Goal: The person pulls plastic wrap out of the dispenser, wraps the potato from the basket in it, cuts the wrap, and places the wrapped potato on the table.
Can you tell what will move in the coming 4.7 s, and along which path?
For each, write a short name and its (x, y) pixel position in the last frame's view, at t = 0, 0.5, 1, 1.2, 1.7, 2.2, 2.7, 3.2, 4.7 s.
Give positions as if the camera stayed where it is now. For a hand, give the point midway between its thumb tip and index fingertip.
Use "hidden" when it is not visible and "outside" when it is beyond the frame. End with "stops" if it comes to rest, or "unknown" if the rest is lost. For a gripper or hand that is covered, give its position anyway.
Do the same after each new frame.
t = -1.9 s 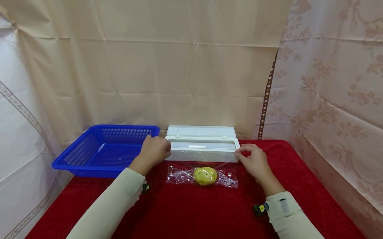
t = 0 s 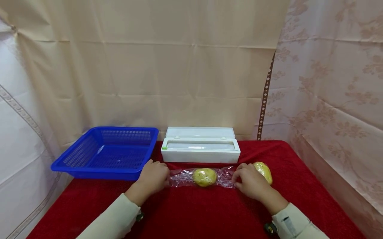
yellow potato: (205, 177) (205, 177) (203, 176) (204, 177) (206, 182) (204, 191) stops
clear plastic wrap sheet: (202, 177) (201, 177) (200, 177) (202, 177) (207, 188) (205, 197) (206, 198) (205, 199) (203, 184)
left hand: (167, 180) (203, 199) (203, 193) (203, 193) (200, 189) (197, 193) (194, 194) (202, 200) (205, 197)
right hand: (236, 183) (217, 164) (205, 168) (206, 170) (212, 178) (212, 186) (215, 188) (216, 206) (209, 198)

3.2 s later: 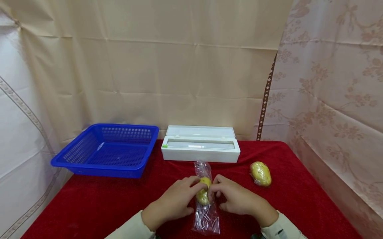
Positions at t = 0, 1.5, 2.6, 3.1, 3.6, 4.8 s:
clear plastic wrap sheet: (205, 197) (203, 183) stops
left hand: (202, 198) (205, 196) (200, 187) (200, 186) (199, 186) (201, 191)
right hand: (216, 204) (209, 196) (211, 192) (207, 189) (204, 191) (206, 185)

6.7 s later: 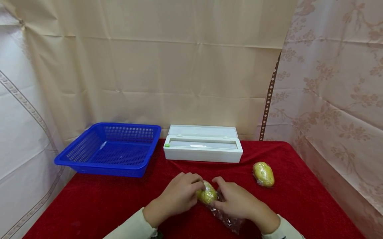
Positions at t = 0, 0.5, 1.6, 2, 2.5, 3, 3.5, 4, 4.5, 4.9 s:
clear plastic wrap sheet: (216, 205) (216, 207) (206, 203) (206, 206) (205, 199) (205, 197) (205, 195) stops
left hand: (201, 192) (201, 195) (200, 194) (202, 196) (205, 197) (207, 198) (206, 198) stops

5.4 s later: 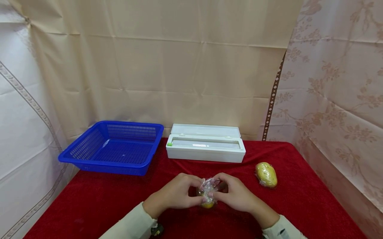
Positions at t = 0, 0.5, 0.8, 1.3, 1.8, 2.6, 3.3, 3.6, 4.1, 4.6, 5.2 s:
yellow potato: (207, 197) (207, 197) (207, 197) (207, 196) (207, 196) (206, 195) (207, 190) (207, 187) stops
clear plastic wrap sheet: (208, 193) (208, 193) (207, 194) (207, 195) (207, 195) (206, 193) (207, 188) stops
left hand: (207, 196) (205, 191) (203, 188) (207, 185) (206, 189) (206, 193) (207, 190) (207, 184) (207, 178) (204, 174) (204, 178)
right hand: (210, 188) (215, 194) (209, 192) (209, 189) (208, 189) (207, 192) (209, 188) (209, 185) (209, 183) (216, 176) (212, 181)

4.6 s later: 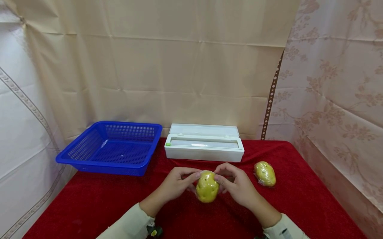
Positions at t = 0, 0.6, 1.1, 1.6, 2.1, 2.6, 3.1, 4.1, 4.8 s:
yellow potato: (207, 187) (207, 186) (207, 192) (208, 192) (210, 189) (226, 178) (246, 168) (278, 163) (285, 172)
clear plastic wrap sheet: (207, 187) (207, 186) (207, 192) (208, 192) (210, 189) (226, 178) (246, 168) (278, 163) (285, 172)
left hand: (202, 174) (203, 177) (204, 189) (205, 189) (207, 186) (222, 174) (241, 165) (260, 162) (261, 163)
right hand: (215, 175) (210, 181) (209, 188) (209, 190) (213, 184) (229, 174) (250, 163) (285, 158) (290, 168)

